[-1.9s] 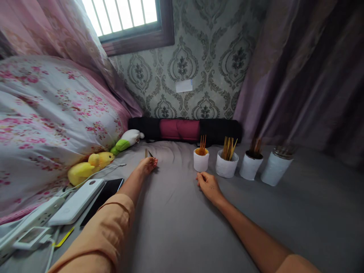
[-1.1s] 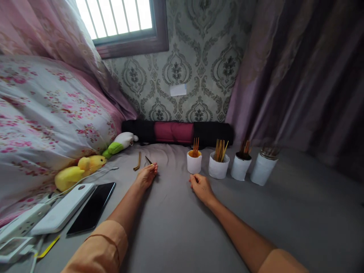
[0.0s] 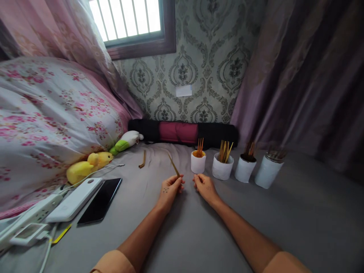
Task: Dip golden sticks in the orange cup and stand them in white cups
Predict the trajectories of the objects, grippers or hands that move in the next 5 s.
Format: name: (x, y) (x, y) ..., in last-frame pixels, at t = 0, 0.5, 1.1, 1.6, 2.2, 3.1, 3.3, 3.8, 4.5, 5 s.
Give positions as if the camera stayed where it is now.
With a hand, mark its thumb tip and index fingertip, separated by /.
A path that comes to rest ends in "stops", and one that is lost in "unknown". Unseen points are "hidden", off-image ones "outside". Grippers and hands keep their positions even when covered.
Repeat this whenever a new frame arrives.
golden stick: (174, 166) (177, 163) (186, 163) (194, 168) (195, 175) (199, 173) stops
left hand: (183, 178)/(184, 175) (183, 183)/(185, 179) (184, 185)/(189, 181) (184, 189)/(189, 185) (183, 190)/(188, 186) (183, 190)/(187, 189) (182, 188)/(186, 187) (184, 183)/(186, 184) (191, 187)/(193, 190) (190, 188)/(192, 189)

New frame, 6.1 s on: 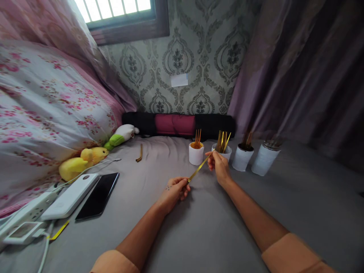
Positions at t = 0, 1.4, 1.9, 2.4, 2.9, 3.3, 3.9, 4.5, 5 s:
golden stick: (202, 164) (199, 163) (207, 144) (208, 132) (205, 135) (202, 138) (202, 141) stops
left hand: (190, 179)/(191, 181) (181, 175)/(184, 176) (177, 175)/(180, 174) (175, 174)/(178, 172) stops
right hand: (214, 151)/(207, 155) (216, 144)/(213, 148) (225, 122)/(222, 128) (221, 113)/(218, 117) (210, 120)/(207, 123) (206, 125)/(203, 128) (204, 130)/(202, 133) (203, 132)/(200, 134) (201, 134)/(199, 136)

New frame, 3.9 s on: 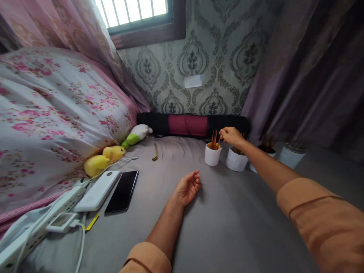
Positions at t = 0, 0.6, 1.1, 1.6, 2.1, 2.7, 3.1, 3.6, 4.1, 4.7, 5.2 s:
right hand: (221, 131)/(219, 134) (220, 133)/(217, 135) (218, 135)/(215, 137) (219, 137)/(216, 137) (217, 136)/(215, 138) (222, 139)/(218, 139) (227, 139)/(223, 141) (228, 143)/(227, 150) (218, 156)/(217, 162) (211, 163)/(209, 171) (212, 165)/(209, 172)

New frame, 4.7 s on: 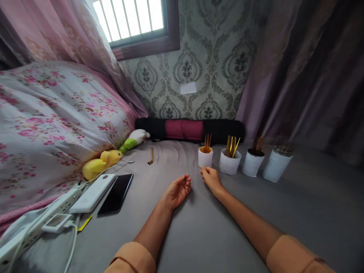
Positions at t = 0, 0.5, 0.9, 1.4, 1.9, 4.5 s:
left hand: (186, 177)/(188, 176) (187, 178)/(189, 176) (189, 179)/(189, 177) (175, 166)/(175, 165) (169, 161)/(168, 162) unknown

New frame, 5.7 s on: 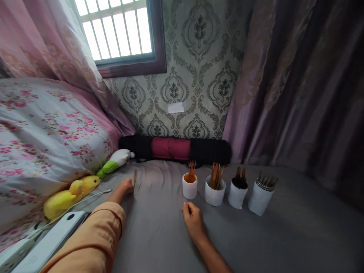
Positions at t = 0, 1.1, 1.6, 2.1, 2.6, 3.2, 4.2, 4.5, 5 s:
golden stick: (135, 178) (135, 178) (135, 178) (135, 178) (134, 179) (138, 175) (146, 182) (149, 184) (157, 189)

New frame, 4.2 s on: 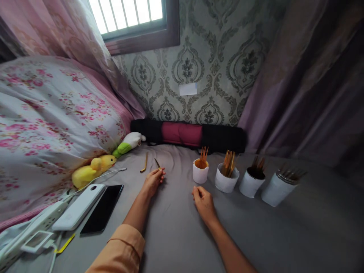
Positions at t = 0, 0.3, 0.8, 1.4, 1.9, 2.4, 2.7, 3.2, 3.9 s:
golden stick: (158, 165) (161, 167) (169, 172) (175, 177) (177, 176) (183, 177) (187, 177) (189, 180) (190, 183)
left hand: (164, 170)/(164, 168) (167, 174)/(169, 173) (177, 182)/(179, 181) (184, 193)/(187, 191) (184, 199)/(188, 194) (185, 202)/(191, 198) (185, 204)/(191, 203) (186, 205)/(190, 207) (187, 203)/(192, 203)
right hand: (195, 188)/(193, 196) (195, 188)/(193, 196) (195, 188)/(192, 195) (195, 187)/(192, 194) (193, 188)/(191, 192) (194, 187)/(189, 188) stops

